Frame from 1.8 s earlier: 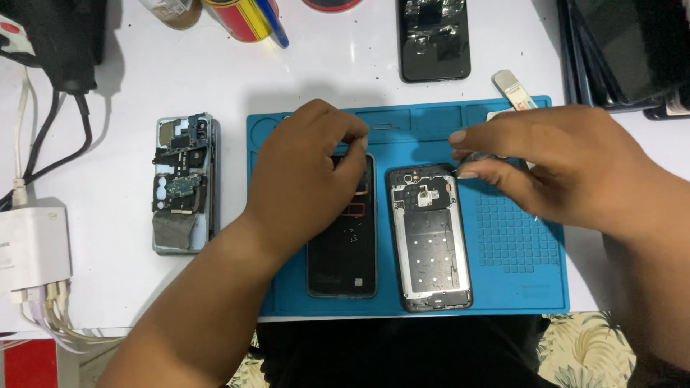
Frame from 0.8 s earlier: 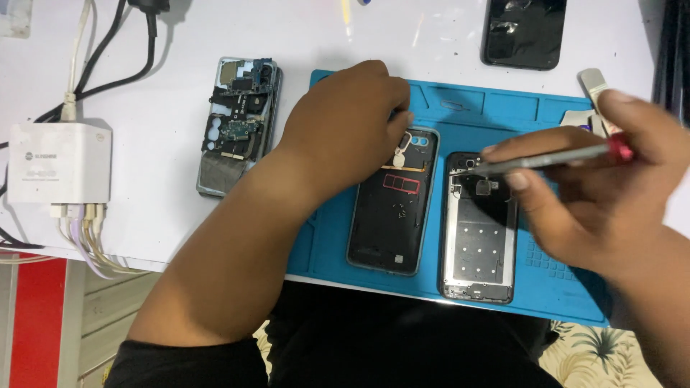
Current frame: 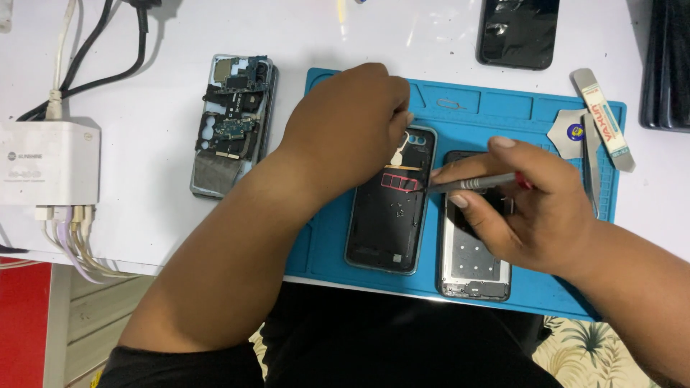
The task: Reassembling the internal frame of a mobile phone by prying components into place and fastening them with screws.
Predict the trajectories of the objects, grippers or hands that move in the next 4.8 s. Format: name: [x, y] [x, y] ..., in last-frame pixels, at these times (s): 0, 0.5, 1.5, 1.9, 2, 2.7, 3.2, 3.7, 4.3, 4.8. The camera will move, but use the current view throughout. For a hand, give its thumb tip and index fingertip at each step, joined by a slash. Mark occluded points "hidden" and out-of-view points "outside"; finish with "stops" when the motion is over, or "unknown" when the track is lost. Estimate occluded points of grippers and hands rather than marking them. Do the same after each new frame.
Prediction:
silver precision screwdriver with red cap: [472, 183] [470, 184] [595, 141] [594, 141] [591, 141] [593, 142] [595, 142] [543, 155] [522, 159] [522, 158]
left hand: [404, 112]/[383, 132] [406, 112]/[392, 129] [467, 170]/[469, 159] [468, 164]/[469, 162] [468, 163]/[469, 162] [468, 164]/[467, 162] [467, 170]/[465, 155] [445, 160]/[441, 161] stops
right hand: [460, 200]/[495, 140] [459, 201]/[488, 145] [568, 146]/outside [566, 152]/outside [561, 153]/outside [561, 155]/[686, 83] [561, 154]/outside [524, 164]/[581, 101] [503, 169]/[541, 113] [504, 168]/[545, 109]

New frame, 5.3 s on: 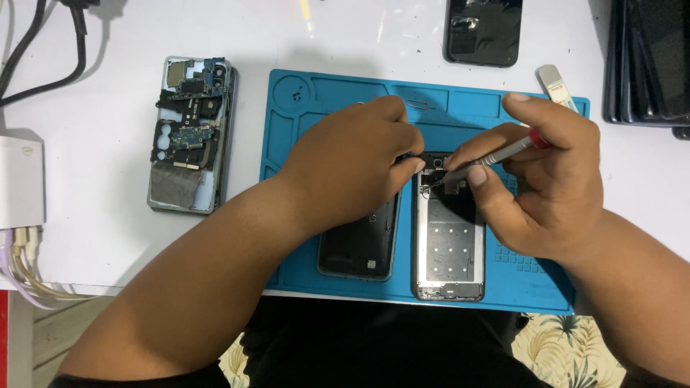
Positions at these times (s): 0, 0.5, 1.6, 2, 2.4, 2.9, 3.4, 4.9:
silver precision screwdriver with red cap: [491, 160] [489, 158] [496, 134] [487, 133] [475, 141] [483, 137] [488, 133] [500, 132]
left hand: [419, 163]/[411, 163] [417, 163]/[415, 160] [413, 166]/[413, 152] [406, 185]/[418, 166] [405, 190]/[414, 160] [408, 191]/[417, 155] stops
right hand: [474, 168]/[509, 110] [476, 166]/[513, 107] [476, 147]/[543, 66] [471, 143]/[535, 72] [460, 152]/[511, 86] [466, 144]/[524, 79] [471, 142]/[530, 75] [482, 138]/[536, 73]

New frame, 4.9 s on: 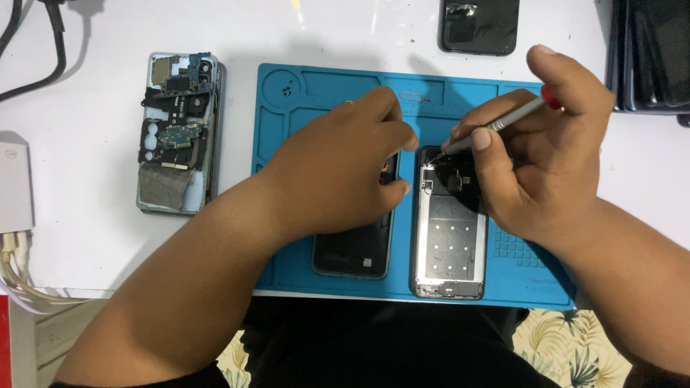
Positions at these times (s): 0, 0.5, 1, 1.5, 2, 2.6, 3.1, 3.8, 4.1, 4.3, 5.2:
silver precision screwdriver with red cap: [496, 126] [468, 156] [467, 151] [456, 159] [461, 154] [483, 157] [431, 185] [499, 152] [542, 112] [533, 112] [516, 116]
left hand: [402, 186]/[413, 146] [384, 155]/[389, 145] [367, 153]/[370, 152] [367, 197]/[364, 211] [353, 196]/[355, 214] [366, 169]/[361, 176] [366, 145]/[357, 151] [381, 144]/[374, 147] [394, 156]/[410, 128] [400, 162]/[416, 138] [402, 159]/[421, 147]
right hand: [478, 132]/[532, 63] [453, 170]/[477, 124] [462, 164]/[477, 113] [444, 175]/[460, 134] [442, 171]/[466, 121] [444, 177]/[521, 91] [417, 207]/[445, 145] [471, 165]/[560, 86] [512, 124]/[613, 37] [503, 125]/[593, 41] [488, 126]/[561, 53]

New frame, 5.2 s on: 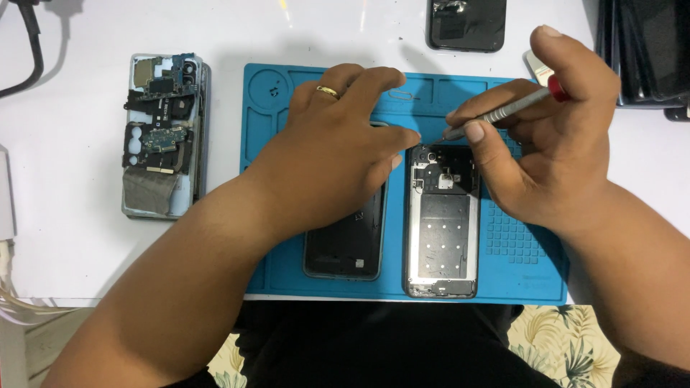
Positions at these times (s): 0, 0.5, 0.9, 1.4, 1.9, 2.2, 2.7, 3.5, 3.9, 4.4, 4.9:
silver precision screwdriver with red cap: [502, 112] [499, 117] [494, 123] [482, 137] [468, 137] [470, 135] [442, 142] [456, 132] [454, 132] stops
right hand: [475, 123]/[544, 48] [475, 126]/[540, 55] [471, 132]/[531, 60] [460, 150]/[503, 79] [455, 156]/[467, 96] [468, 146]/[479, 77] [452, 156]/[446, 112] [456, 150]/[452, 93] [458, 149]/[450, 93] [446, 151]/[447, 96] [453, 148]/[446, 90]

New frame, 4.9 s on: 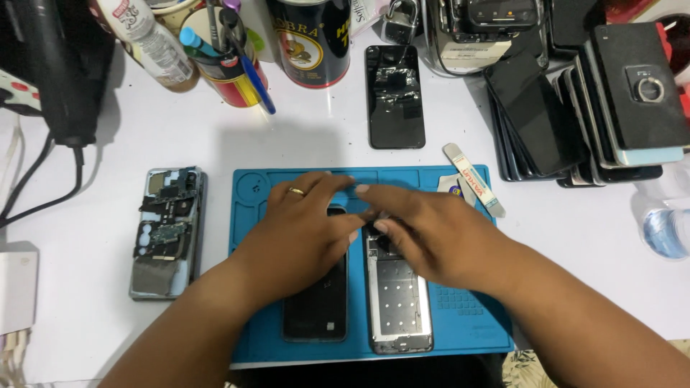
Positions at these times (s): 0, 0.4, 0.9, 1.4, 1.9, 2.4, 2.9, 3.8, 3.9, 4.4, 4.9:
silver precision screwdriver with red cap: [378, 216] [378, 215] [387, 200] [431, 182] [439, 179] [451, 204] [445, 231] [447, 232] [446, 232] [446, 232] [447, 204]
left hand: [349, 236]/[365, 220] [345, 235]/[354, 219] [330, 246]/[325, 248] [310, 282]/[303, 282] [327, 267]/[324, 270] [358, 231]/[365, 253] [359, 229]/[374, 249] [360, 229]/[376, 244] [360, 230]/[376, 244] [355, 224]/[378, 238] [352, 228]/[356, 227]
right hand: [382, 230]/[367, 194] [376, 234]/[368, 194] [380, 220]/[376, 157] [425, 188]/[455, 122] [431, 184]/[467, 124] [441, 214]/[496, 154] [433, 237]/[484, 199] [432, 232]/[485, 212] [430, 233]/[483, 211] [432, 232]/[488, 207] [435, 208]/[473, 156]

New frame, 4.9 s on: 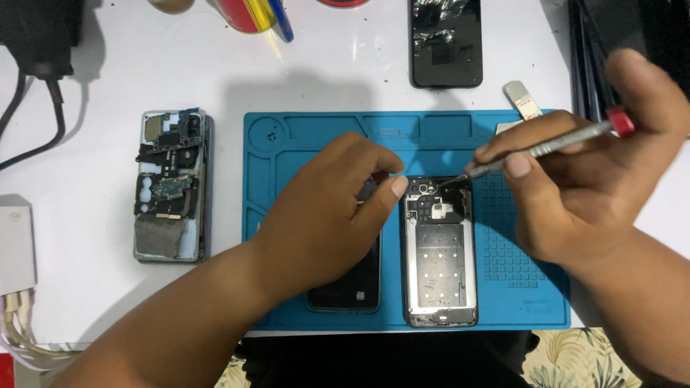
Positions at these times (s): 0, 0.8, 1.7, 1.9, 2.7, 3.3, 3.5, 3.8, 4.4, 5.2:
silver precision screwdriver with red cap: [541, 149] [501, 147] [499, 154] [481, 183] [474, 182] [451, 193] [467, 189] [458, 190] stops
left hand: [398, 182]/[399, 181] [401, 201]/[399, 193] [402, 202]/[400, 190] [395, 197]/[393, 190] [366, 169]/[371, 173] stops
right hand: [513, 157]/[610, 71] [480, 152]/[520, 82] [477, 164]/[519, 96] [452, 190]/[470, 165] [469, 201]/[475, 151] [455, 215]/[465, 179] [474, 204]/[465, 172] [468, 204]/[465, 169] [457, 209]/[462, 180] [460, 203]/[462, 172]

